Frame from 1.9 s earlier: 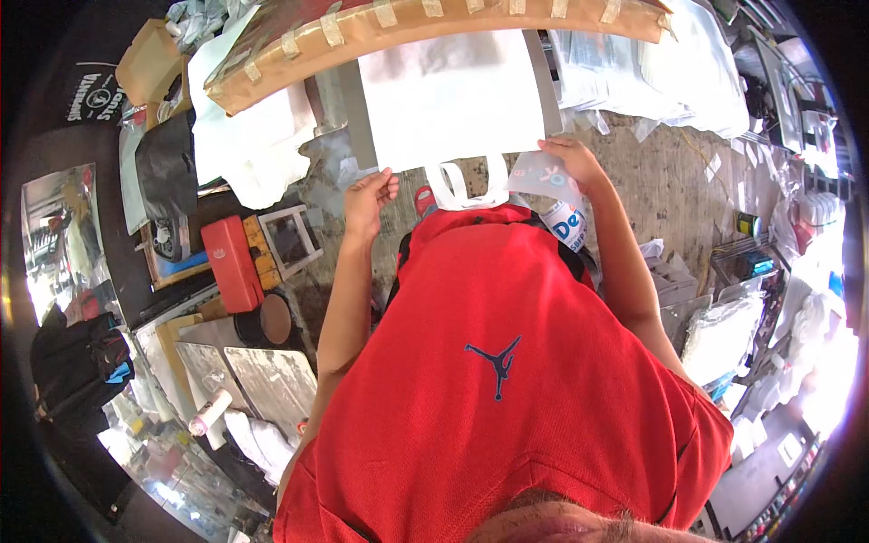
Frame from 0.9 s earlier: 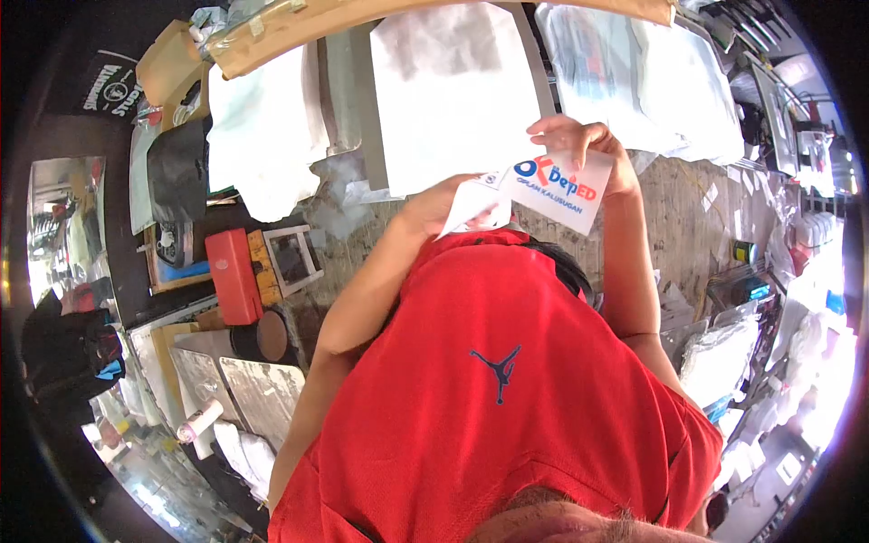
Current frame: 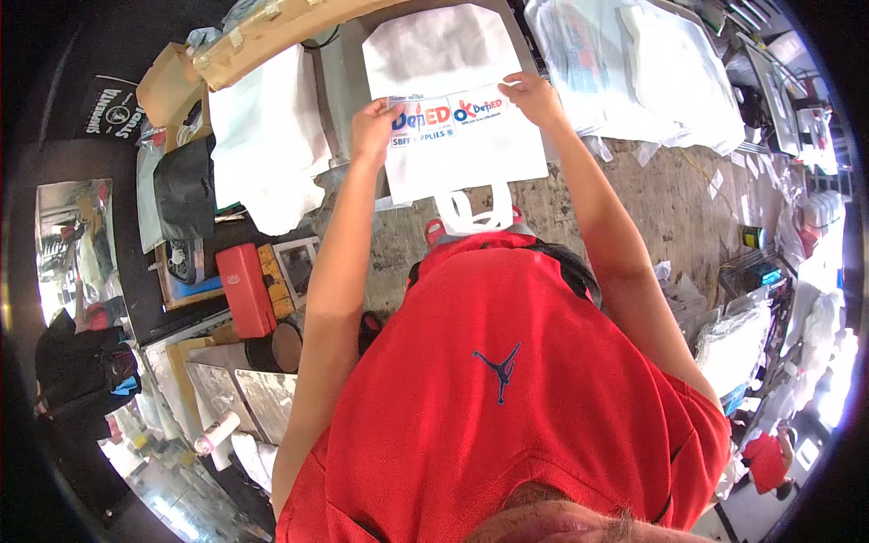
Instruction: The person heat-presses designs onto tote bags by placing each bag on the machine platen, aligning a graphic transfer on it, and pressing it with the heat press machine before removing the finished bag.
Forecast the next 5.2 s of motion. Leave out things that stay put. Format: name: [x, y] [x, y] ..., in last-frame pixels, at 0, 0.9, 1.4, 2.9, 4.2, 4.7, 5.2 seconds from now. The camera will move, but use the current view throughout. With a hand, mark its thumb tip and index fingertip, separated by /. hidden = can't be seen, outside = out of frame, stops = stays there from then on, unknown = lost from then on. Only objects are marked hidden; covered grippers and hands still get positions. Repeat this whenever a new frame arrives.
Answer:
DepED logo transfer sheet: [448, 119] [477, 184] [461, 176] [447, 89] stops
left hand: [402, 102]/[403, 98] [379, 92]/[372, 102] [379, 93]/[373, 101] [465, 132]/[444, 100] stops
right hand: [499, 91]/[507, 79] [505, 150]/[493, 142] [480, 160]/[463, 146] [503, 91]/[506, 68] unknown

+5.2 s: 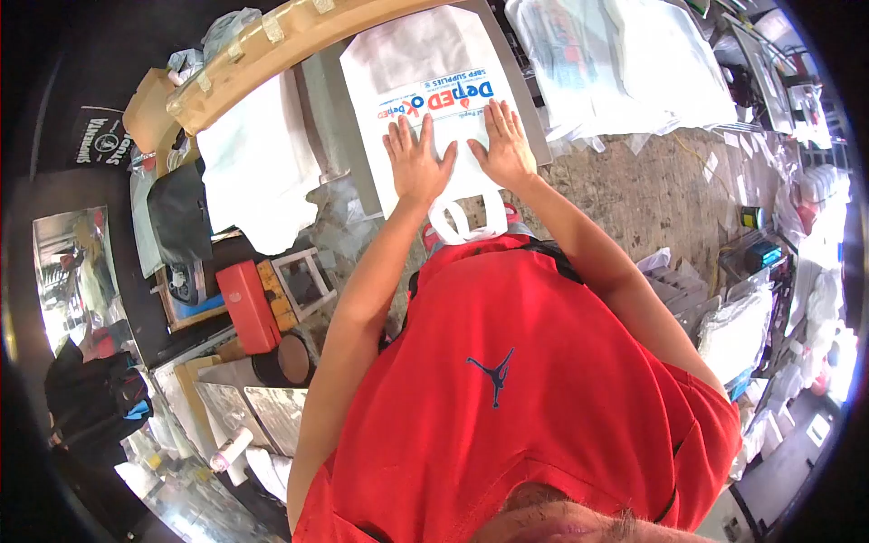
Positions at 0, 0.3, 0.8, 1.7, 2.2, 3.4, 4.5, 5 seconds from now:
red heat press upper platen with handle: [346, 14] [346, 14] [346, 14] [346, 14] [346, 14] hidden hidden [420, 82]

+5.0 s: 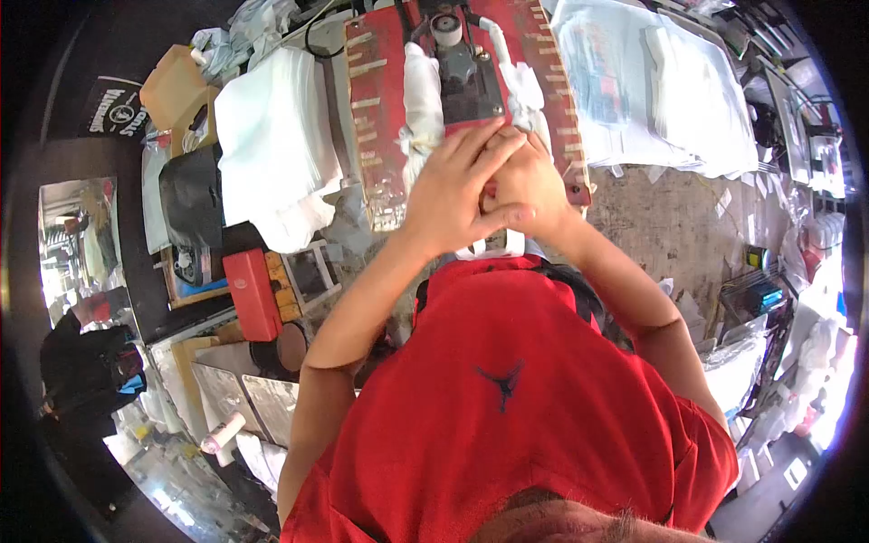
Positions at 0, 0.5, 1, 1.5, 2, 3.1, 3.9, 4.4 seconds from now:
red heat press upper platen with handle: [462, 109] [454, 83] [460, 97] stops
left hand: [533, 216]/[519, 133] [515, 188]/[508, 124] [507, 175]/[499, 118] outside [591, 503]/[635, 491] [505, 161]/[492, 124] [515, 167]/[494, 134] [512, 164]/[493, 133]
right hand: [480, 184]/[480, 152] [458, 169]/[455, 117] [461, 174]/[461, 129] [464, 159]/[471, 139] [456, 162]/[464, 153] [475, 155]/[476, 151] [473, 165]/[480, 158] [476, 167]/[482, 158]

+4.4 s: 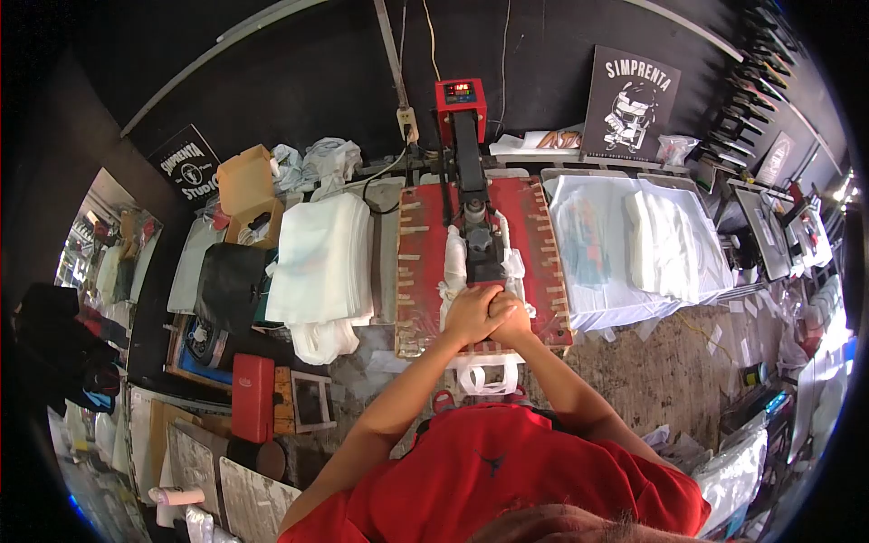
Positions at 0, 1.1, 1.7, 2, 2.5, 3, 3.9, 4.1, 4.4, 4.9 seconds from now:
left hand: [511, 307]/[500, 286] [512, 307]/[499, 287] [512, 307]/[500, 286] [512, 307]/[500, 286] [511, 306]/[500, 285] [510, 306]/[499, 286] [538, 311]/[549, 288] outside/[615, 511] outside outside/[599, 538]

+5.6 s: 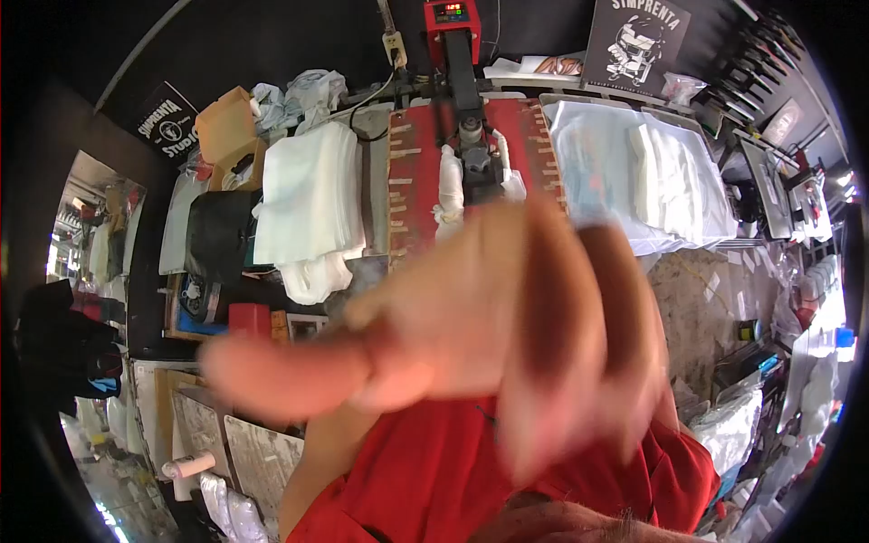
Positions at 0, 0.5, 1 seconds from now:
left hand: [219, 355]/[544, 426] [494, 191]/[489, 151] [491, 185]/[489, 147]

